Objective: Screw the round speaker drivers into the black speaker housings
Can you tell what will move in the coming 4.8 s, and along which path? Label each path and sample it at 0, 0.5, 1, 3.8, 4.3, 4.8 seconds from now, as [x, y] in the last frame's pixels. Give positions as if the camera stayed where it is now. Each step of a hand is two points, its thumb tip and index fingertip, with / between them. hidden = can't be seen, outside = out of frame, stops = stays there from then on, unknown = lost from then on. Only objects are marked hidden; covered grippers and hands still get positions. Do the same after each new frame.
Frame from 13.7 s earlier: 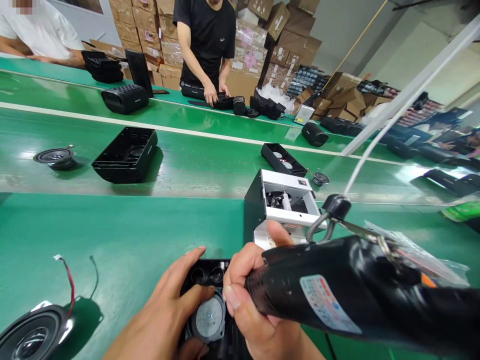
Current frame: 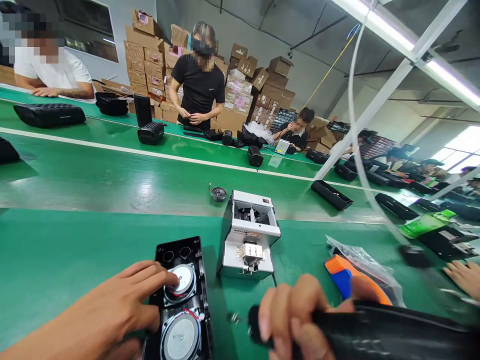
black electric screwdriver: hidden [306, 236] [351, 257] [336, 256] [309, 308] [271, 315]
black speaker housing: [182, 305] [172, 318] [160, 333] hidden [191, 329] [190, 330]
round silver speaker driver: [180, 281] hidden hidden hidden outside outside
round silver speaker driver: [181, 337] [187, 330] [193, 324] hidden [193, 305] [192, 303]

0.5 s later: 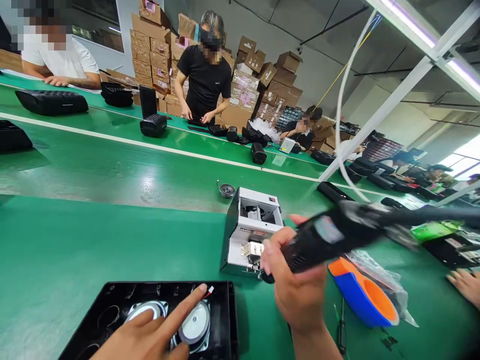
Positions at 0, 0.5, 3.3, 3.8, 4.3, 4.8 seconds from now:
black electric screwdriver: [319, 238] [372, 263] [354, 262] [328, 316] [284, 320] [282, 311]
black speaker housing: [174, 313] [163, 327] hidden [193, 324] [193, 326] [191, 331]
round silver speaker driver: [190, 325] [195, 319] hidden [195, 300] stops
right hand: [268, 243]/[290, 228] [293, 238]/[331, 226] [279, 239]/[311, 226] [297, 285]/[323, 290] [236, 320]/[274, 282] [224, 306]/[249, 283]

